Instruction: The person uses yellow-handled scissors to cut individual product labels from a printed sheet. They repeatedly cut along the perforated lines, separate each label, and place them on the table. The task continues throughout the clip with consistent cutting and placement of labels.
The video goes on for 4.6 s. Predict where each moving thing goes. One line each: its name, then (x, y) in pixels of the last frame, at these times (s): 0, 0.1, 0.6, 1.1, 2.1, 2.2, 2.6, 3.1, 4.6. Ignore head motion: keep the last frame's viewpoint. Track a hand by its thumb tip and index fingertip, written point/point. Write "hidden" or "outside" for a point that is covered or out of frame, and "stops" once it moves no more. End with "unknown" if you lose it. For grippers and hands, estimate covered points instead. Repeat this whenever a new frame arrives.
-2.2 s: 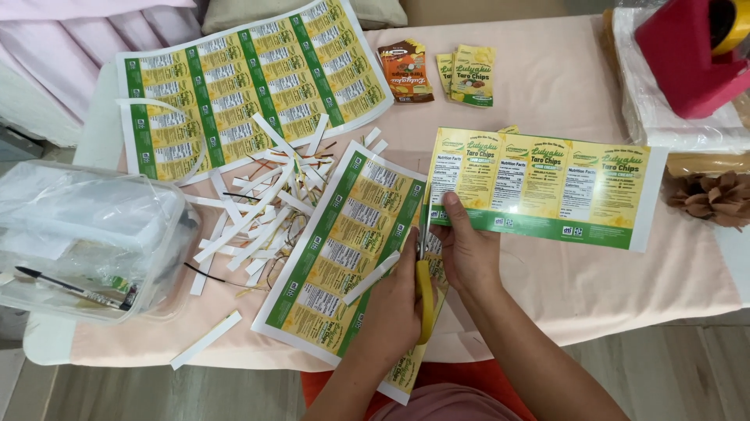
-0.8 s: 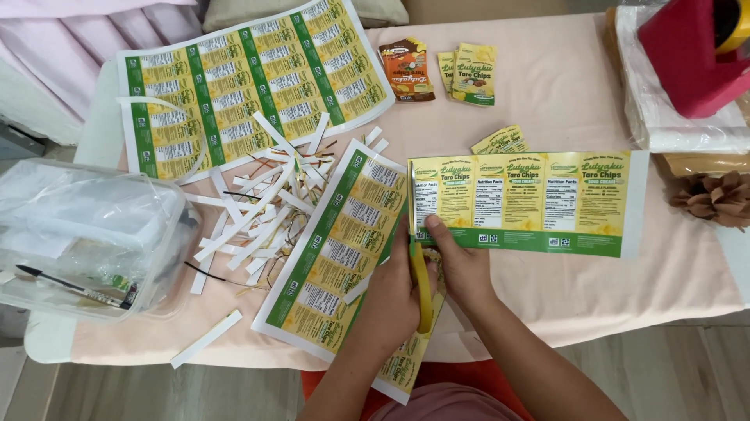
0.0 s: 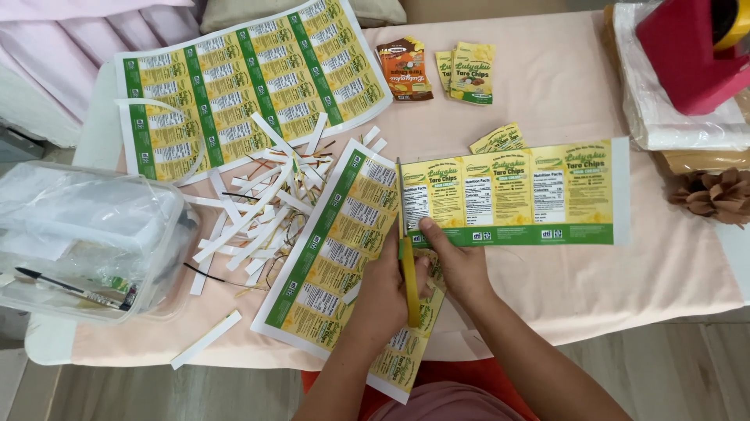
yellow-handled scissors: (405, 240) (390, 234) (331, 214) (369, 226) (422, 261) (421, 261) (420, 260) (419, 263) (401, 288)
yellow and green label strip with white margin: (513, 196) (510, 189) (401, 188) (402, 171) (407, 159) (407, 159) (405, 161) (403, 174) (408, 201)
left hand: (423, 258)/(401, 218) (414, 252)/(390, 215) (376, 222)/(340, 195) (404, 226)/(388, 213) (429, 297)/(408, 226) (429, 296)/(408, 226) (426, 297)/(408, 230) (432, 287)/(413, 242) (395, 327)/(398, 263)
right hand: (419, 219)/(430, 212) (418, 216)/(430, 211) (461, 242)/(444, 230) (436, 187)/(445, 184) (462, 191)/(466, 167) (461, 192)/(466, 168) (458, 193)/(461, 172) (447, 198)/(449, 181) (460, 233)/(442, 200)

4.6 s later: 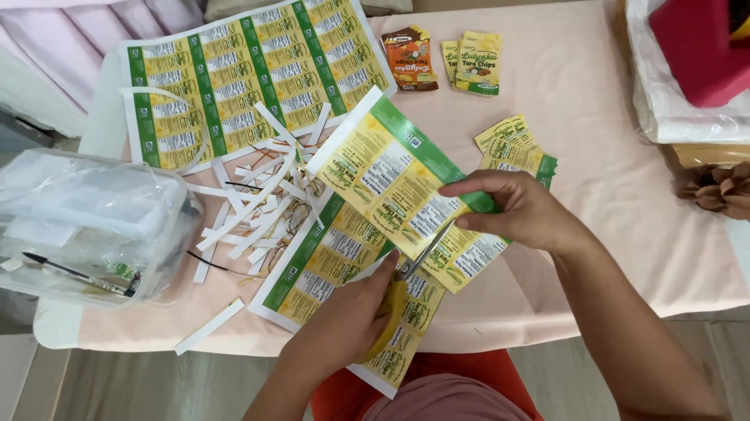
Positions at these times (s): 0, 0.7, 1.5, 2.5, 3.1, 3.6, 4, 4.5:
yellow-handled scissors: (400, 278) (402, 287) (402, 290) (408, 291) (403, 301) (328, 220) (348, 223) (357, 202)
yellow and green label strip with white margin: (408, 191) (407, 200) (412, 204) (388, 197) (382, 206) (385, 185) (401, 194) (508, 162)
single yellow and green label: hidden hidden hidden (467, 277) (461, 285) (441, 266) (519, 159) hidden
left hand: (393, 317)/(397, 254) (391, 325)/(407, 264) (385, 323)/(407, 270) (395, 323)/(403, 301) (390, 316)/(382, 321) (374, 228)/(347, 203) (379, 236)/(352, 197) (397, 226)/(368, 176)
right hand: (459, 224)/(442, 191) (462, 242)/(448, 204) (467, 247)/(453, 209) (456, 256)/(442, 218) (452, 260)/(437, 223) (440, 242)/(430, 204) (529, 147)/(538, 132) (456, 199)/(455, 201)

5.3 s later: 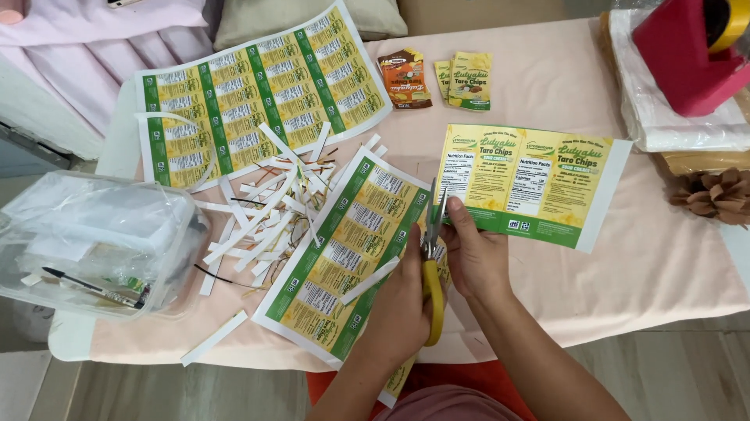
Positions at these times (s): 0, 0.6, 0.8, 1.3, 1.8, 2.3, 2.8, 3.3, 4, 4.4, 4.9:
yellow-handled scissors: (429, 260) (429, 260) (429, 260) (430, 260) (424, 254) (423, 252) (423, 248) (408, 238) (334, 215) (406, 268) (423, 264)
yellow and green label strip with white margin: (531, 187) (530, 189) (529, 189) (529, 189) (511, 201) (506, 207) (503, 211) (486, 204) (411, 184) (472, 151) (451, 170)
left hand: (442, 290)/(412, 225) (442, 287)/(413, 225) (444, 288)/(415, 226) (436, 290)/(418, 230) (442, 274)/(412, 222) (440, 272)/(414, 222) (439, 267)/(414, 217) (428, 255)/(406, 218) (382, 215)/(361, 213) (406, 259)/(411, 259) (427, 301)/(404, 228)
right hand: (453, 201)/(466, 176) (451, 202)/(465, 179) (452, 203)/(466, 179) (453, 202)/(465, 185) (440, 214)/(448, 193) (437, 219)/(441, 206) (435, 225)/(436, 214) (421, 223)/(424, 222) (447, 207)/(461, 167) (482, 177)/(487, 156) (471, 192)/(474, 167)

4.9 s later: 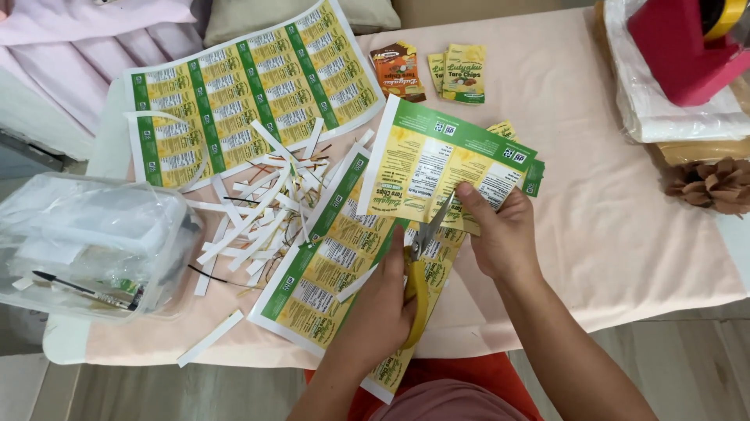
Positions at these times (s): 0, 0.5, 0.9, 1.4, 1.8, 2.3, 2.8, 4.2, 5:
yellow-handled scissors: (416, 261) (414, 261) (413, 260) (414, 260) (415, 261) (419, 255) (420, 254) (401, 278) (400, 286)
yellow and green label strip with white margin: (443, 166) (441, 167) (441, 167) (440, 169) (437, 169) (425, 190) (426, 191) (394, 214) (394, 219)
left hand: (421, 298)/(396, 225) (418, 298)/(396, 224) (420, 297)/(399, 225) (421, 296)/(402, 227) (424, 290)/(406, 231) (435, 279)/(426, 254) (435, 278)/(425, 262) (391, 309)/(389, 301) (390, 304)/(377, 310)
right hand: (463, 188)/(465, 163) (460, 189)/(465, 161) (462, 189)/(466, 160) (462, 190)/(464, 166) (460, 189)/(462, 165) (457, 196)/(448, 184) (458, 196)/(450, 182) (449, 227)/(425, 203) (450, 233)/(428, 208)

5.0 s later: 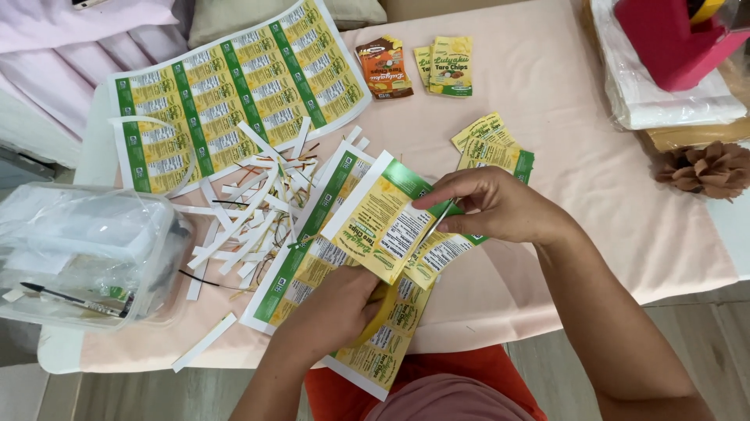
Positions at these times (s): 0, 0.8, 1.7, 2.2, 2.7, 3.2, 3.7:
yellow-handled scissors: (391, 283) (366, 245) (408, 259) (406, 256) (406, 255) (406, 251) (404, 245)
yellow and green label strip with white margin: (382, 216) (501, 108) (470, 163) (461, 168) (461, 168) (453, 173) (446, 178)
single yellow and green label: (441, 251) (482, 169) stops
left hand: (383, 302)/(369, 308) (389, 271)/(363, 219) (424, 290)/(393, 225) (413, 290)/(389, 225) (409, 288)/(393, 225) (421, 277)/(396, 221) (420, 273)/(394, 215)
right hand: (439, 229)/(415, 204) (508, 146)/(525, 126) (432, 192)/(438, 169) (422, 197)/(430, 174) (422, 197)/(428, 175) (417, 200)/(424, 179) (412, 204)/(418, 186)

